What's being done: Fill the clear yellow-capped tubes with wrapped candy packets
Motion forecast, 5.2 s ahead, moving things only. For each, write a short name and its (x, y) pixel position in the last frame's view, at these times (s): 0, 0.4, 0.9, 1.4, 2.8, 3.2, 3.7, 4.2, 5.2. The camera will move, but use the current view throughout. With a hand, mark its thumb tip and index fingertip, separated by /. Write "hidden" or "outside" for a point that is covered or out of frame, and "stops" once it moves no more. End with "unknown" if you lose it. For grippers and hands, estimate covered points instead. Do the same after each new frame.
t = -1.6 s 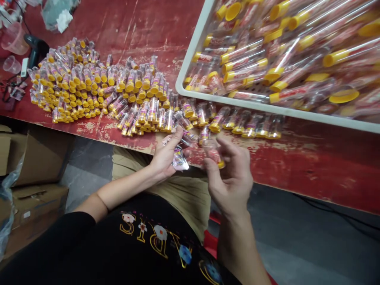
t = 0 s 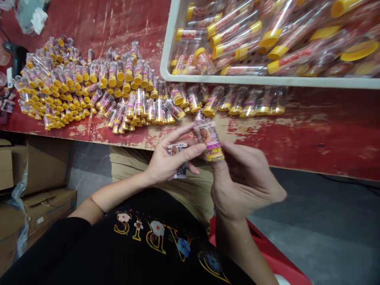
stack of printed plastic wrappers: (178, 161) (178, 160) (180, 158) (176, 162) (174, 161) (175, 163) (174, 163) (177, 162) (170, 150)
clear yellow-capped tube: (209, 139) (205, 137) (207, 133) hidden (246, 102) stops
clear yellow-capped tube: hidden hidden hidden hidden (209, 154) (209, 151) (202, 143) (205, 143) (224, 123)
left hand: (211, 147)/(203, 124) (205, 141)/(197, 118) (208, 137)/(199, 117) (185, 139)/(184, 131) (188, 127)/(186, 136) (200, 139)/(194, 131) (203, 147)/(201, 124) (207, 148)/(203, 119) (179, 122)/(176, 130)
right hand: (210, 156)/(228, 140) (207, 153)/(216, 138) (213, 146)/(218, 134) (284, 94)/(298, 71) (195, 156)/(207, 143) (201, 158)/(241, 125) (207, 159)/(212, 143) (212, 157)/(216, 144) outside

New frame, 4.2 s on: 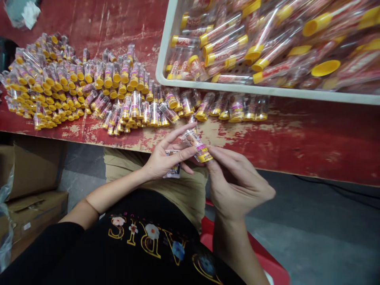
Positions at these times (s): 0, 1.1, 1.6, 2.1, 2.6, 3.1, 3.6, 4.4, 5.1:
stack of printed plastic wrappers: (172, 165) (165, 153) (163, 153) (163, 158) (167, 158) (173, 157) (172, 157) (166, 157) (174, 163)
clear yellow-capped tube: (198, 146) (215, 128) stops
clear yellow-capped tube: hidden hidden (189, 149) (202, 148) (190, 149) (191, 143) (244, 135) (230, 131) (230, 131)
clear yellow-capped tube: hidden hidden hidden hidden hidden hidden hidden (306, 88) (205, 140)
left hand: (200, 151)/(196, 123) (175, 125)/(170, 133) (179, 132)/(172, 138) (170, 123)/(162, 138) (189, 138)/(178, 134) (200, 145)/(189, 123) (179, 124)/(186, 125) (175, 122)/(171, 128) (188, 128)/(180, 134)
right hand: (205, 160)/(209, 148) (349, 35)/(350, 19) (178, 137)/(183, 141) (204, 153)/(200, 142) (196, 166)/(206, 143) (200, 161)/(207, 147) (250, 146)/(252, 139) (293, 101)/(285, 97) (180, 138)/(186, 141)

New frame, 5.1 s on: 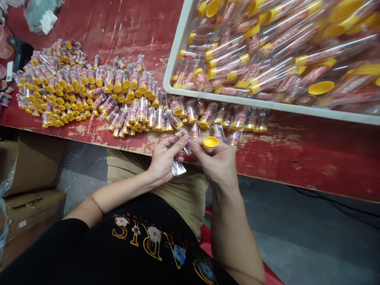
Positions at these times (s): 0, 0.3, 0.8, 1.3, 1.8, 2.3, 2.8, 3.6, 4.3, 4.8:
stack of printed plastic wrappers: (178, 166) (174, 162) (176, 167) (175, 168) (178, 173) (177, 169) (176, 160) (165, 161) (170, 164) (172, 165)
clear yellow-capped tube: (209, 145) (230, 140) (218, 157) (195, 152) (201, 151) (213, 136) (216, 116) stops
clear yellow-capped tube: hidden hidden hidden hidden hidden hidden hidden (193, 148) (222, 153) (215, 159)
left hand: (193, 134)/(185, 139) (189, 126)/(176, 137) (191, 131)/(181, 139) (196, 138)/(187, 142) (211, 155)/(202, 153) (190, 142)/(191, 144) (189, 136)/(183, 130) (173, 128)/(168, 145) (184, 130)/(180, 140) (185, 132)/(185, 143)
right hand: (185, 143)/(190, 146) (228, 143)/(210, 137) (205, 158)/(232, 146) (204, 169)/(208, 155) (203, 163)/(213, 155) (220, 142)/(223, 136) unknown

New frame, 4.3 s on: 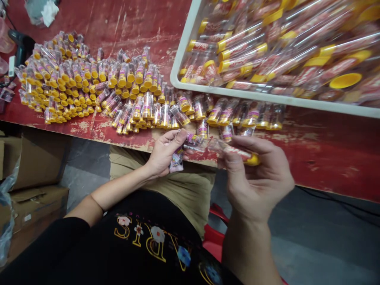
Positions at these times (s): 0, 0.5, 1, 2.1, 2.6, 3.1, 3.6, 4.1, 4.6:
stack of printed plastic wrappers: (176, 162) (178, 163) (178, 158) (185, 154) (178, 162) (174, 156) (173, 163) (172, 159) (175, 163)
clear yellow-capped tube: (234, 152) (226, 158) (208, 153) (209, 149) (210, 106) (212, 104) stops
clear yellow-capped tube: hidden hidden hidden hidden hidden (278, 91) (212, 148) (210, 149) (208, 150)
left hand: (192, 126)/(187, 137) (193, 129)/(192, 140) (207, 140)/(191, 119) (225, 168)/(212, 140) (186, 138)/(189, 131) (176, 122)/(190, 123) (187, 129)/(179, 138) (183, 121)/(177, 133) (190, 132)/(192, 135)
right hand: (224, 151)/(234, 142) (215, 157)/(229, 149) (205, 173)/(224, 157) (214, 158)/(220, 157) (214, 119)/(214, 114) (211, 94)/(217, 89) (184, 138)/(194, 135) unknown

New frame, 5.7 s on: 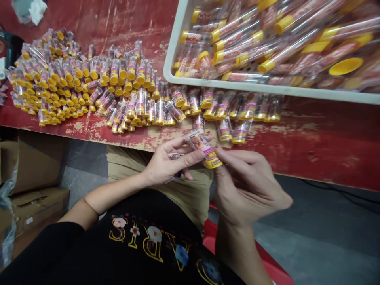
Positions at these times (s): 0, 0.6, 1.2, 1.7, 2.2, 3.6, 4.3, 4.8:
stack of printed plastic wrappers: (175, 162) (178, 163) (177, 160) (164, 156) (166, 157) (169, 157) (175, 157) (175, 153)
clear yellow-capped tube: (205, 150) (205, 144) (234, 111) stops
clear yellow-capped tube: hidden hidden hidden (255, 84) hidden (198, 148) (193, 139) (191, 136)
left hand: (214, 157)/(212, 141) (215, 150)/(210, 139) (187, 140)/(181, 126) (179, 126)/(172, 133) (178, 120)/(168, 136) (197, 133)/(190, 128) (203, 142)/(191, 144) (205, 145)/(191, 141)
right hand: (209, 161)/(220, 149) (210, 155)/(218, 144) (280, 81)/(283, 71) (235, 92)/(236, 85) unknown

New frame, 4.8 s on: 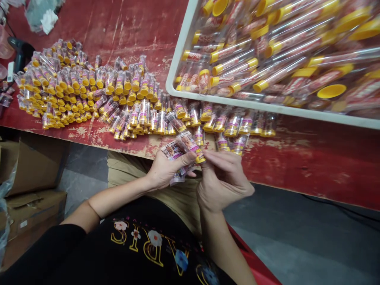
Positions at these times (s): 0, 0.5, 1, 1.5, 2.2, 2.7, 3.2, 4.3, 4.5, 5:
stack of printed plastic wrappers: (176, 163) (164, 165) (158, 159) (168, 165) (175, 172) (174, 173) (179, 177) (177, 174) (174, 169) (168, 166)
clear yellow-capped tube: (192, 147) (174, 118) (166, 116) stops
clear yellow-capped tube: hidden hidden (220, 67) (201, 144) (240, 168) (206, 161) (198, 161) (189, 147) (183, 138) (183, 113)
left hand: (205, 158)/(191, 152) (167, 142)/(170, 141) (164, 130)/(164, 137) (175, 130)/(167, 145) (190, 135)/(182, 152) (194, 141)/(183, 145) (199, 152)/(194, 154) (200, 152)/(190, 153) (193, 144)/(186, 146) (173, 145)/(175, 137)
right hand: (198, 155)/(202, 155) (183, 126)/(179, 123) (190, 89)/(203, 91) (194, 144)/(188, 145) (230, 168)/(258, 157) (209, 171)/(230, 163) (201, 173)/(214, 167) (195, 154)/(201, 148) (190, 147)/(194, 141) (223, 92)/(213, 84)

